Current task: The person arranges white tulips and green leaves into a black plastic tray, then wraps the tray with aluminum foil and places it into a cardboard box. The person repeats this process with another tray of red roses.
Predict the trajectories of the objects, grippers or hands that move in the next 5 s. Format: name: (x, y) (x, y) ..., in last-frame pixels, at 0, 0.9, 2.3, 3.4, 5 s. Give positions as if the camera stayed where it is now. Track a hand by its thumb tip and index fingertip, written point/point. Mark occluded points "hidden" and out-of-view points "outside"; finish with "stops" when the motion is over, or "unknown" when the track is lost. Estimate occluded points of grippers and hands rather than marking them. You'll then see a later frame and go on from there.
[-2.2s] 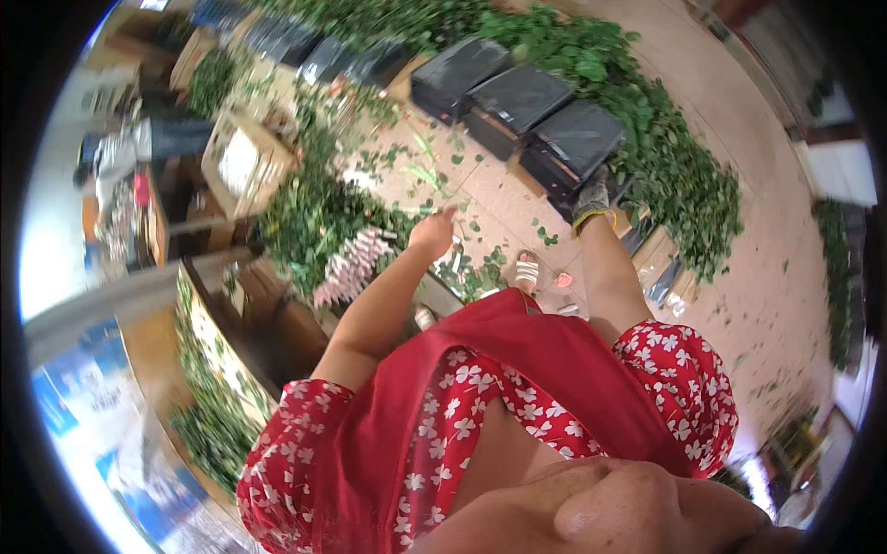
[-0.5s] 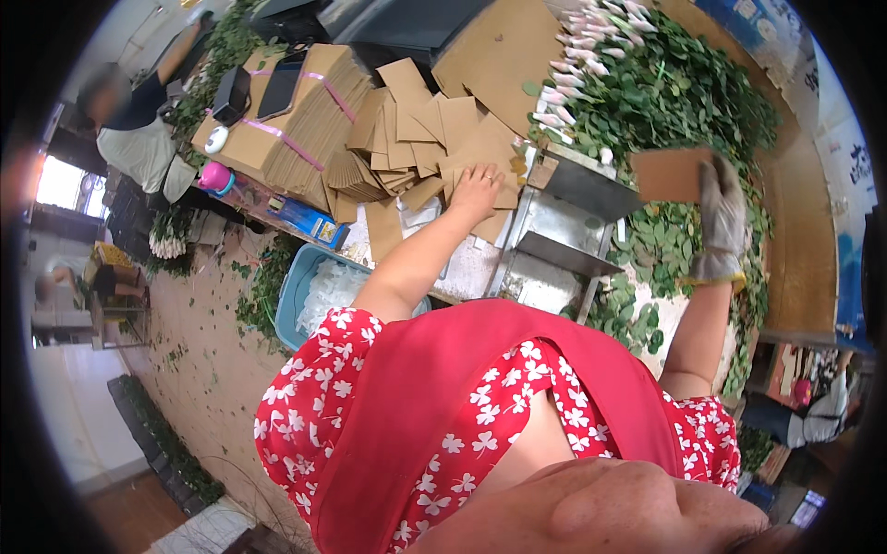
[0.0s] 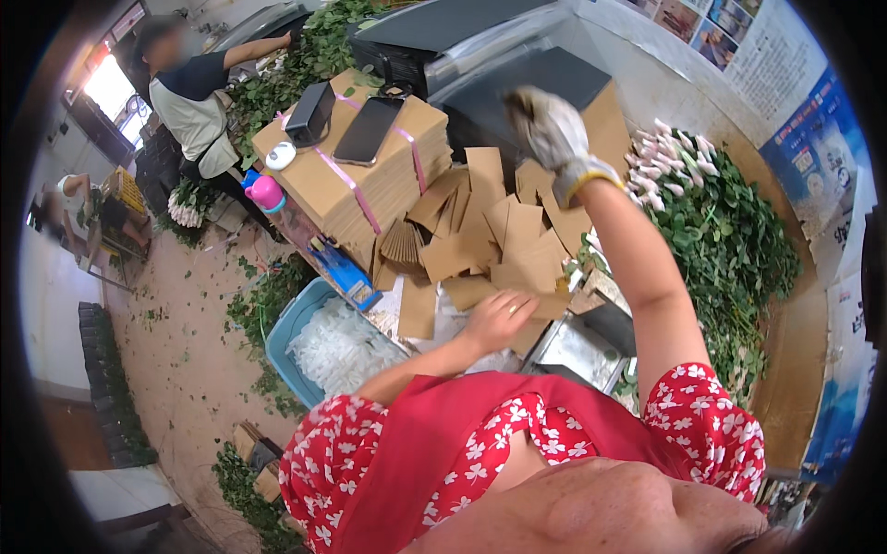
small brown cardboard piece: (534, 319) (459, 306) (618, 391) (571, 348) (578, 346)
black corrugated wrapping sheet: (520, 94) (777, 230) (585, 355) (592, 366) (597, 374)
left hand: (522, 316)/(527, 301) (453, 307)/(449, 315) (546, 371)/(568, 357) (554, 373)/(580, 357) (623, 231)/(630, 210)
right hand: (517, 108)/(517, 96) (841, 243)/(848, 212) (636, 399)/(635, 398) (573, 364)/(569, 376) (623, 342)/(622, 332)

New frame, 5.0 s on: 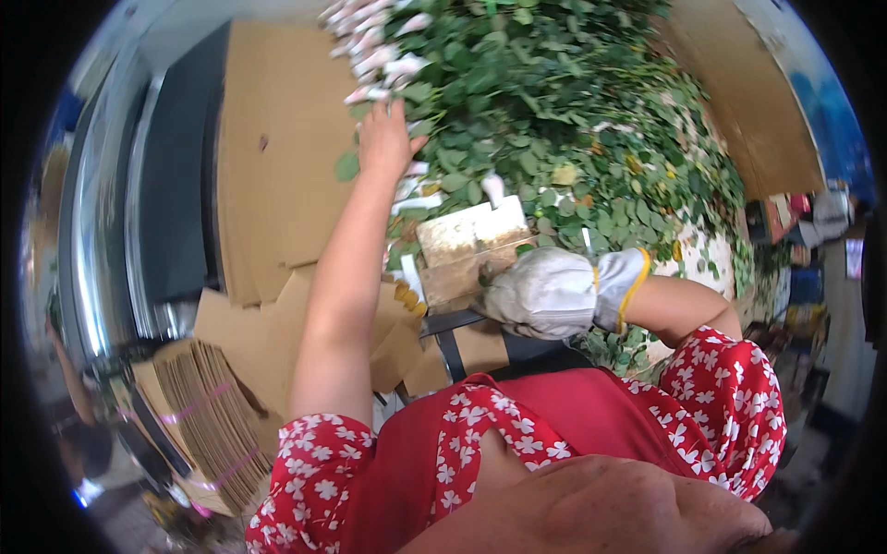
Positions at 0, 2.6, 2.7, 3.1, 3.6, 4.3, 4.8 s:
black corrugated wrapping sheet: (527, 352) (512, 302) stops
bunch of pink roses: hidden hidden hidden (513, 51) hidden (587, 347) (528, 367)
left hand: (412, 139)/(397, 111) (417, 139)/(409, 113) (415, 138)/(408, 112) (484, 53)/(467, 30) (404, 83)/(391, 62) (461, 384)/(470, 350) (487, 415)/(490, 407)

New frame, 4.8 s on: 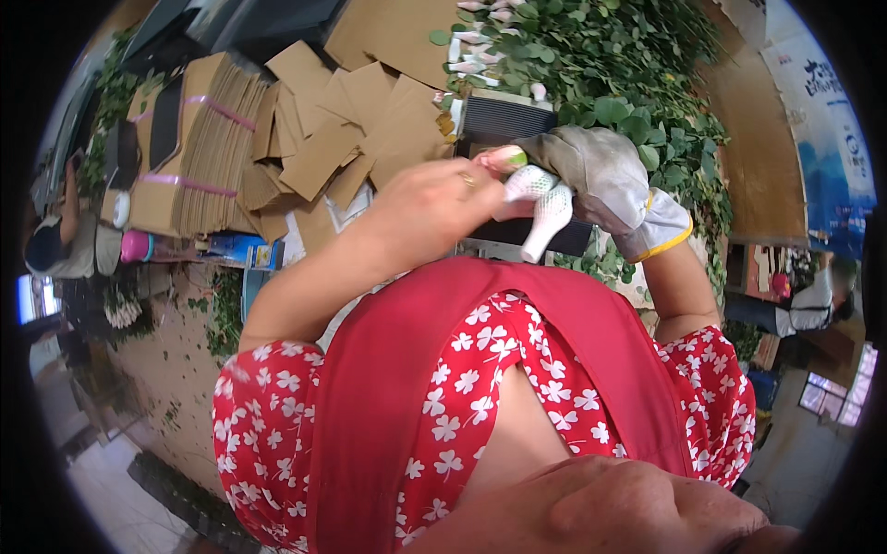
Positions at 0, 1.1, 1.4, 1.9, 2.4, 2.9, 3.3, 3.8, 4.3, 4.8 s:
bunch of pink roses: (538, 180) (649, 133) (508, 203) (484, 221) (483, 215) (481, 212) (489, 208) (483, 220) (480, 217) (473, 209)
left hand: (479, 215)/(488, 197) (470, 182)/(473, 173) (479, 217)/(488, 183) (462, 233)/(469, 222) (464, 236)/(470, 218) (464, 224)/(470, 206) (467, 213)/(473, 200) (466, 214)/(473, 189) stops
right hand: (549, 178)/(533, 148) (676, 150)/(669, 124) (502, 208)/(497, 203) (486, 233)/(475, 204) (505, 216)/(484, 192) (499, 200)/(478, 179) (536, 194)/(541, 195) (501, 190)/(488, 177) (485, 197)/(487, 187) (481, 226)/(483, 220)

